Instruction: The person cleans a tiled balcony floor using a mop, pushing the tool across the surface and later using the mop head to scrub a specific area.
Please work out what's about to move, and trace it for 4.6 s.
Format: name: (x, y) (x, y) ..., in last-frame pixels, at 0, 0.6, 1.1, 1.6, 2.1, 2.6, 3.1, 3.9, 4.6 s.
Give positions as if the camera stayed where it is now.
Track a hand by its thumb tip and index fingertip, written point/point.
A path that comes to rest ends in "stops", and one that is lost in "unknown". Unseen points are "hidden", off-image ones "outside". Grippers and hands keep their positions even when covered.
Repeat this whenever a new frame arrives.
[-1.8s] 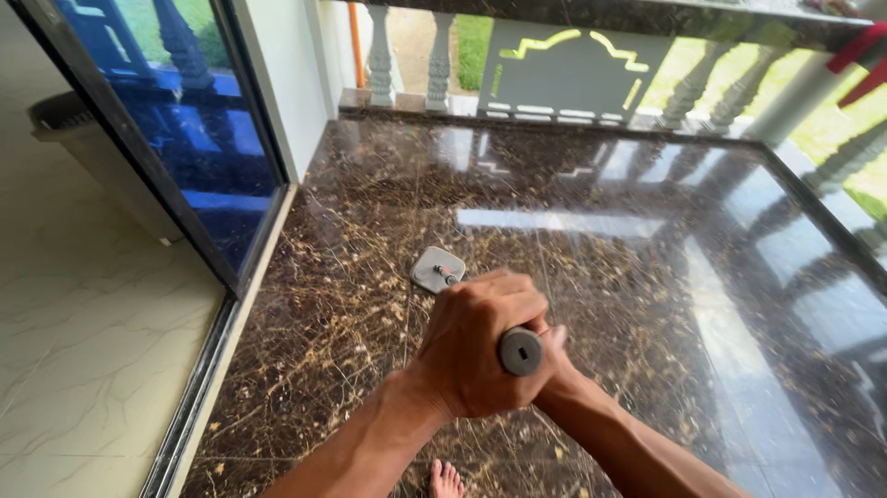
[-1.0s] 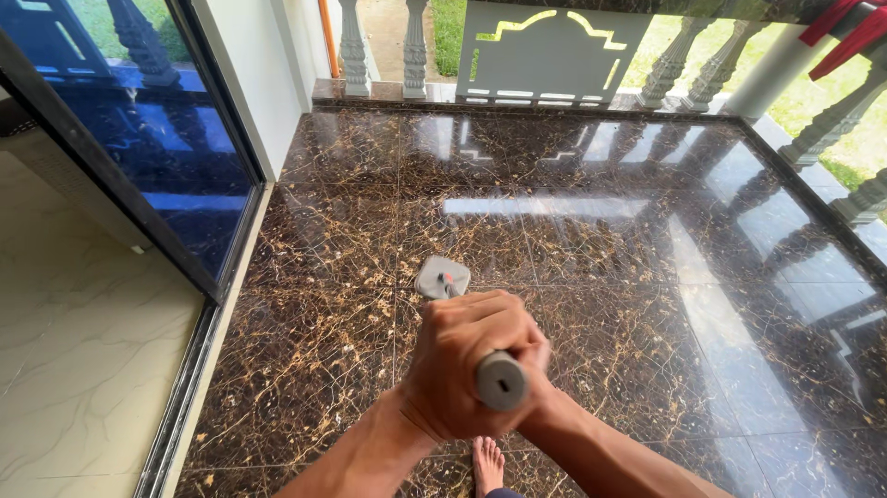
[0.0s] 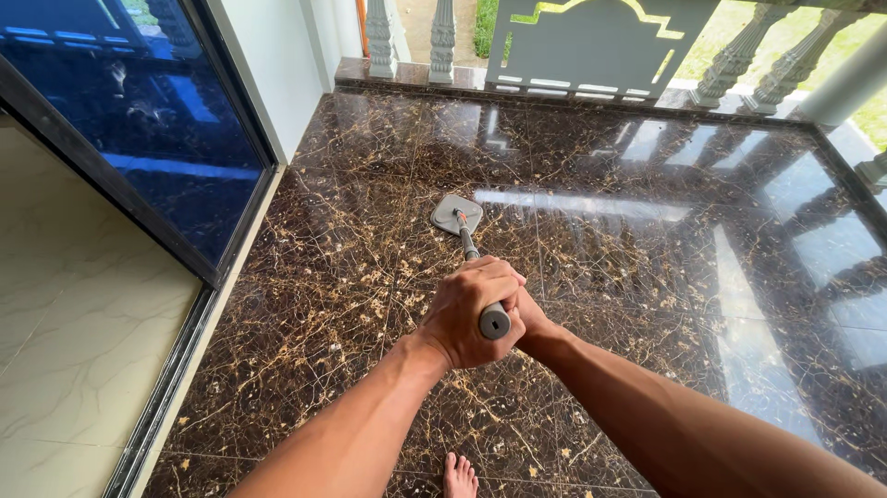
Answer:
grey flat mop with long handle: (468, 245) (482, 275) (576, 400) (516, 432) (484, 347) (491, 337) (492, 308) (545, 393) (567, 255)
left hand: (506, 309)/(498, 315) (549, 350)/(535, 352) (775, 478)/(697, 478) outside (596, 390)/(590, 373) (601, 391)/(590, 367) (558, 397)/(546, 378) outside/(685, 485) (609, 322)/(611, 300)
right hand: (469, 309)/(470, 296) (491, 323)/(495, 309) (556, 381)/(553, 366) (550, 428)/(552, 407) (507, 368)/(513, 358) (502, 369)/(515, 347) (493, 373)/(498, 366) (574, 445)/(569, 423) (548, 326)/(550, 309)

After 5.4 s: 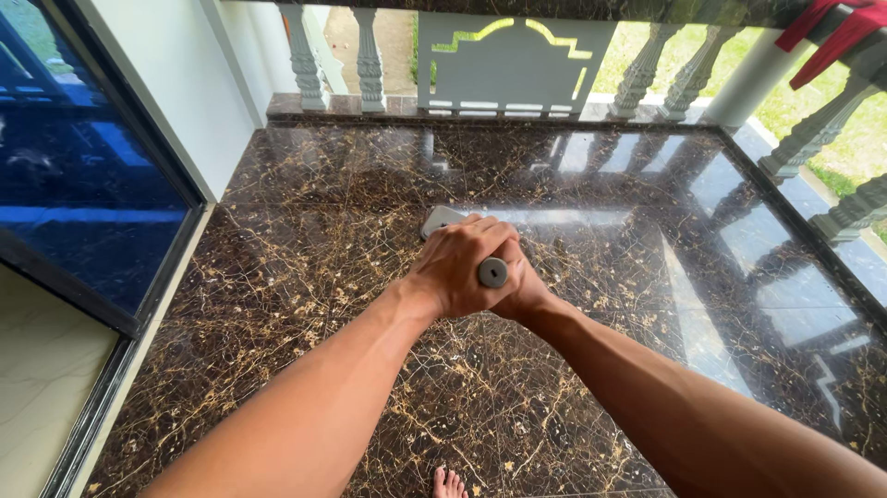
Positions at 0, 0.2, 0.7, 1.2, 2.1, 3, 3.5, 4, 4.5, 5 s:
grey flat mop with long handle: (455, 235) (455, 272) (489, 414) (447, 480) (540, 266) (561, 217) (603, 230) (581, 211) (587, 166) (597, 161)
left hand: (511, 264)/(500, 262) (535, 291)/(518, 292) (623, 492)/(577, 459) outside (604, 318)/(610, 300) (628, 266)/(628, 249) (743, 250)/(725, 232) (663, 265)/(664, 254) (641, 198)/(648, 189) (647, 194)/(653, 184)
right hand: (463, 269)/(466, 267) (477, 293)/(482, 287) (511, 435)/(528, 401) outside/(532, 481) (540, 334)/(541, 322) (564, 283)/(573, 272) (604, 303)/(608, 257) (614, 261)/(593, 253) (583, 234)/(587, 212) (588, 222)/(588, 202)

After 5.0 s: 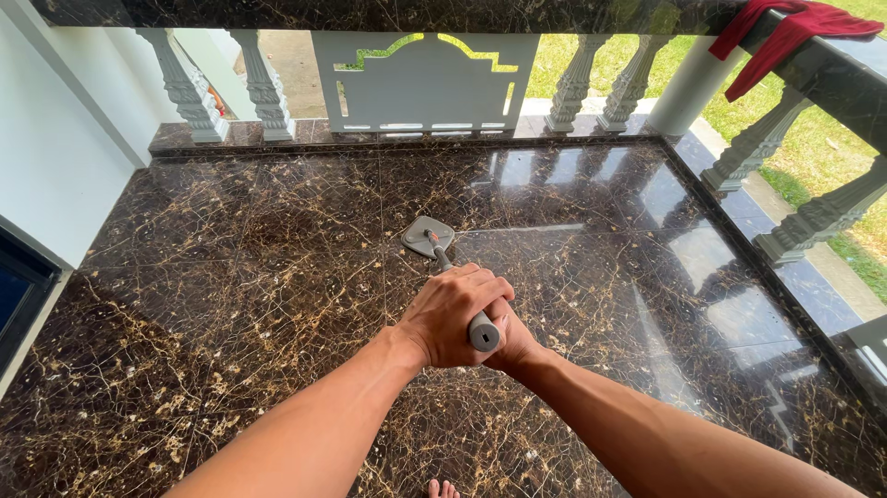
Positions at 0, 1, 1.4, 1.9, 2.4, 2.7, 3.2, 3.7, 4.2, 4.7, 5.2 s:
grey flat mop with long handle: (442, 259) (371, 390) (351, 416) (391, 497) outside outside outside outside outside outside outside
left hand: (492, 318)/(501, 303) (453, 443)/(432, 423) outside outside outside unknown
right hand: (447, 329)/(448, 301) (387, 404)/(402, 367) outside/(384, 460) outside outside outside outside outside outside outside outside

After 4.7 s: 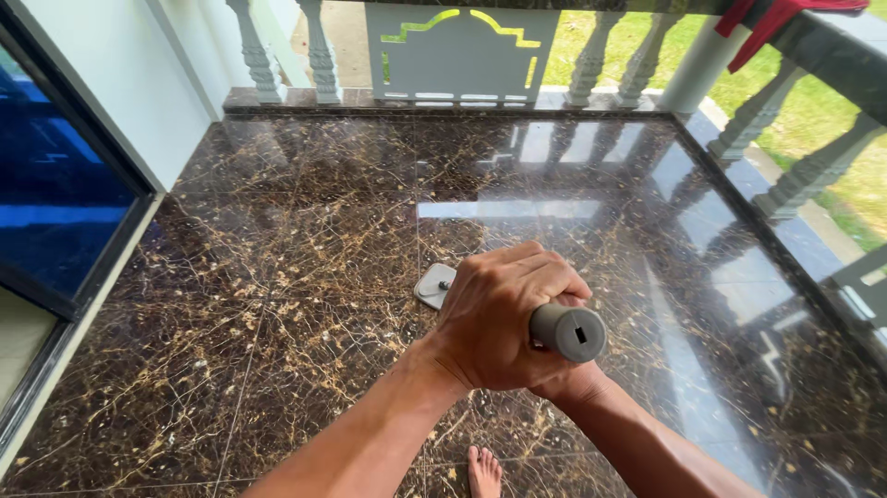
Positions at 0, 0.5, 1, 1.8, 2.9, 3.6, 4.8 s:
grey flat mop with long handle: (456, 290) (490, 229) (506, 243) (532, 401) (520, 206) (530, 203) (595, 364)
left hand: (594, 334)/(568, 308) (546, 254)/(543, 247) (595, 256)/(575, 280) outside (585, 219)/(573, 221) (605, 218)/(594, 222) (802, 453)/(767, 455)
right hand: (496, 331)/(505, 306) (490, 286)/(490, 275) (522, 301)/(523, 283) (550, 451)/(546, 434) (517, 244)/(520, 240) (533, 239)/(527, 231) (616, 406)/(605, 393)

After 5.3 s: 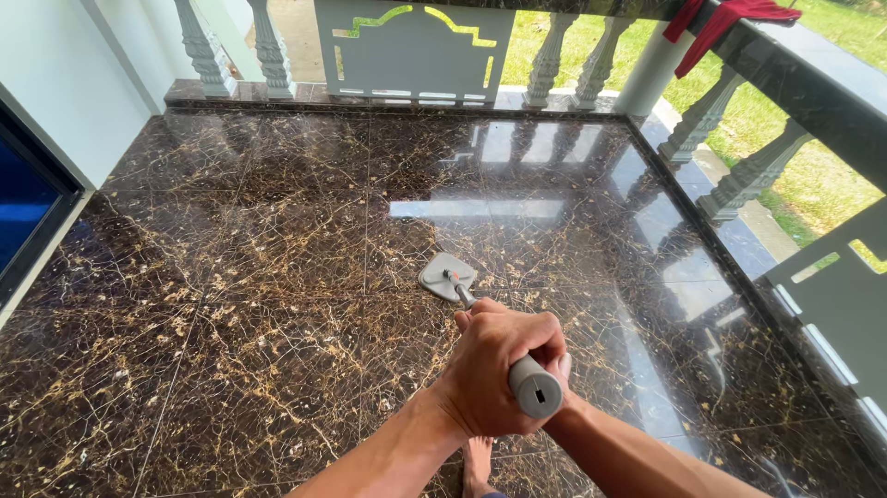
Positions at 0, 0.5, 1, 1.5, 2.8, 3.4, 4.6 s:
grey flat mop with long handle: (466, 296) (484, 198) (496, 175) (516, 196) (559, 313) (550, 183) (612, 210)
left hand: (559, 365)/(546, 365) (530, 236)/(527, 236) (544, 208)/(541, 210) (588, 227)/(578, 231) (686, 374)/(693, 374) (594, 202)/(601, 203) (704, 232)/(704, 234)
right hand: (473, 354)/(468, 347) (479, 239)/(474, 239) (495, 208)/(491, 211) (514, 238)/(511, 240) (559, 367)/(556, 356) (544, 227)/(537, 222) (604, 247)/(599, 248)

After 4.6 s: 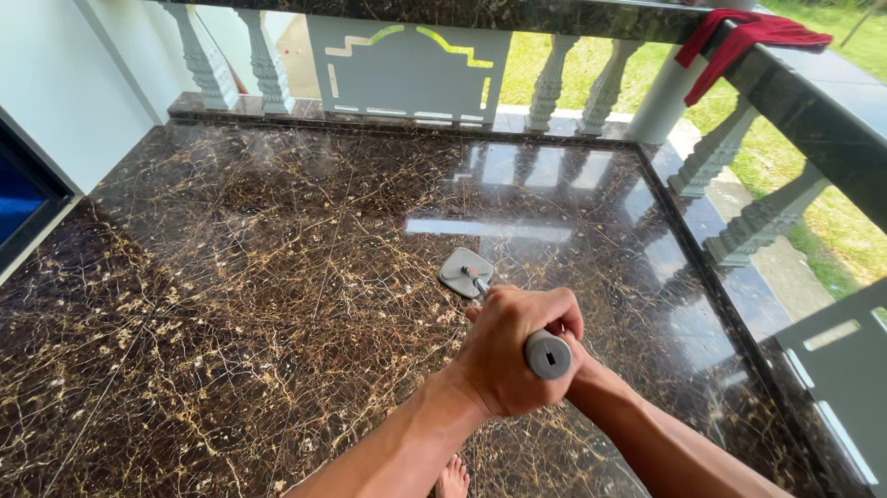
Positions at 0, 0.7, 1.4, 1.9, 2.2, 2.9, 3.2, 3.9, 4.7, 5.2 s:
grey flat mop with long handle: (482, 286) outside (519, 312) (535, 225) (539, 225) (574, 324) (616, 408) (621, 354) (603, 240) (630, 284)
left hand: (564, 341)/(563, 345) outside (592, 378)/(598, 382) (591, 254)/(591, 254) (604, 255)/(600, 254) (709, 376)/(688, 381) (852, 450)/(817, 459) (782, 411)/(764, 410) (671, 250)/(671, 256) (713, 332)/(714, 337)
right hand: (487, 327)/(486, 324) outside/(505, 495) (510, 356)/(506, 341) (528, 263)/(522, 252) (535, 259)/(529, 247) (570, 351)/(568, 333) (625, 410)/(630, 371) (606, 399)/(598, 367) (598, 268)/(590, 256) (626, 334)/(618, 319)

